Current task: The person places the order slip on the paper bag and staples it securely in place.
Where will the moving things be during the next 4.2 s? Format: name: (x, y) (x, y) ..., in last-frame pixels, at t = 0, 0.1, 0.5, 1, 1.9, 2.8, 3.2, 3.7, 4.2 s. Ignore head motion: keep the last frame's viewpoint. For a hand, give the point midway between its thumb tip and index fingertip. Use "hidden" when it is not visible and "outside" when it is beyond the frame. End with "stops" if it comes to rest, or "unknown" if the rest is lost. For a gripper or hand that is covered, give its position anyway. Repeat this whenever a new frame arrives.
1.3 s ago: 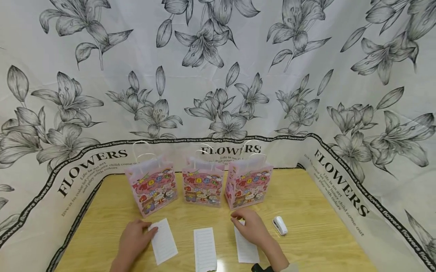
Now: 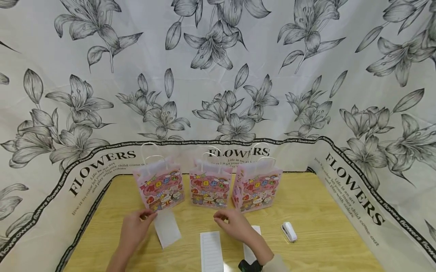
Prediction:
white paper order slip: (167, 228) (165, 222) (162, 202) (159, 190) (159, 186) (156, 189) stops
pink cartoon paper bag: (160, 187) (160, 187) (160, 187) (160, 187) (161, 190) (158, 196) (158, 197) stops
left hand: (163, 213) (162, 209) (160, 195) (158, 182) (156, 175) (153, 176) (152, 175) (154, 178) (153, 179)
right hand: (220, 218) (218, 217) (204, 208) (187, 188) (169, 163) (167, 172) stops

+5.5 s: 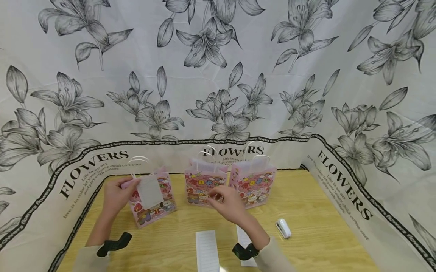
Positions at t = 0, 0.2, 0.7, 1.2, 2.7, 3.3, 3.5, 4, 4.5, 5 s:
small white stapler: (283, 228) (283, 228) (283, 228) hidden (282, 227) (283, 227) (283, 223) (273, 213) (254, 210) (223, 214)
right hand: (214, 197) (225, 202) (245, 211) (269, 211) (285, 222) (286, 223) (285, 220) (276, 207) (256, 206) (225, 209)

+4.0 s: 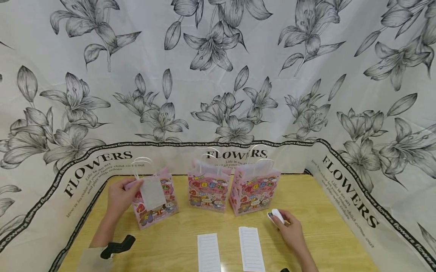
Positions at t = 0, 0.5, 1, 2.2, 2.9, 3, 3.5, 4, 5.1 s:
small white stapler: (277, 218) (257, 214) (226, 217) (172, 204) (148, 182) stops
right hand: (280, 211) (259, 209) (227, 212) (176, 204) (153, 182) (151, 179) (152, 179) (153, 184) (154, 183)

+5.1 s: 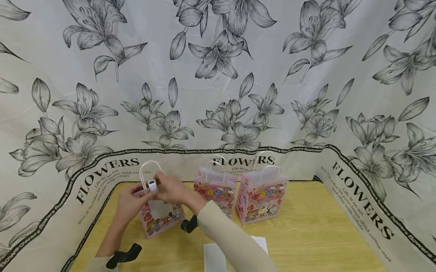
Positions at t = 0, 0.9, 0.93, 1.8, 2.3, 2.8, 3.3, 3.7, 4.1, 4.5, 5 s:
white paper order slip: (160, 206) (161, 206) (161, 206) (162, 205) (161, 202) (161, 201) (161, 200) (161, 201) (160, 199) stops
small white stapler: (153, 187) (154, 187) (154, 187) (154, 187) (159, 184) (177, 192) (195, 204) (216, 212) (236, 219) (258, 222) (281, 225)
left hand: (161, 188) (163, 189) (163, 190) (161, 190) (160, 189) (161, 191) (161, 190) (158, 188) (155, 189) (155, 187) (148, 194)
right hand: (160, 190) (161, 190) (161, 191) (162, 191) (163, 182) (179, 196) (197, 206) (217, 211) (238, 218) (259, 220) (283, 221)

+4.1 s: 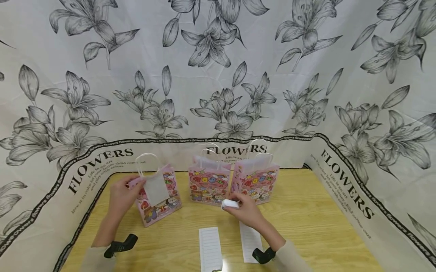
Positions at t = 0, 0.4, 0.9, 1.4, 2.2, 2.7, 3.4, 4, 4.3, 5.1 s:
white paper order slip with torn edge: (211, 249) (211, 249) (211, 249) (211, 249) (211, 249) (211, 249) (209, 248) (205, 247) (205, 247) (204, 207)
small white stapler: (230, 205) (251, 207) (272, 210) (284, 216) (286, 221) (286, 222) (286, 222) (287, 225) stops
left hand: (151, 179) (151, 176) (144, 183) (167, 204) (195, 224) (208, 225) (211, 231) (209, 229) (209, 228) (206, 197)
right hand: (232, 204) (252, 206) (274, 206) (285, 213) (289, 217) (289, 219) (290, 216) (279, 206) (264, 206) (239, 185)

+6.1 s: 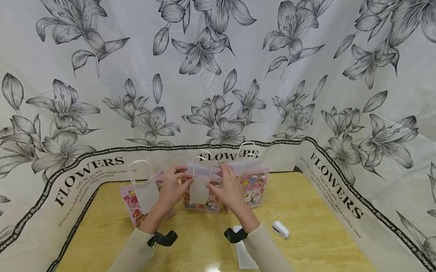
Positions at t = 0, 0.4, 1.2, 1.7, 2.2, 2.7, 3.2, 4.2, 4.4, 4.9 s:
small white stapler: (281, 230) (281, 230) (281, 230) (281, 230) (281, 230) hidden hidden (278, 217) (269, 218) (262, 212)
right hand: (219, 173) (215, 179) (216, 179) (215, 178) (216, 181) (252, 188) (277, 217) (280, 215) (275, 211) (262, 209)

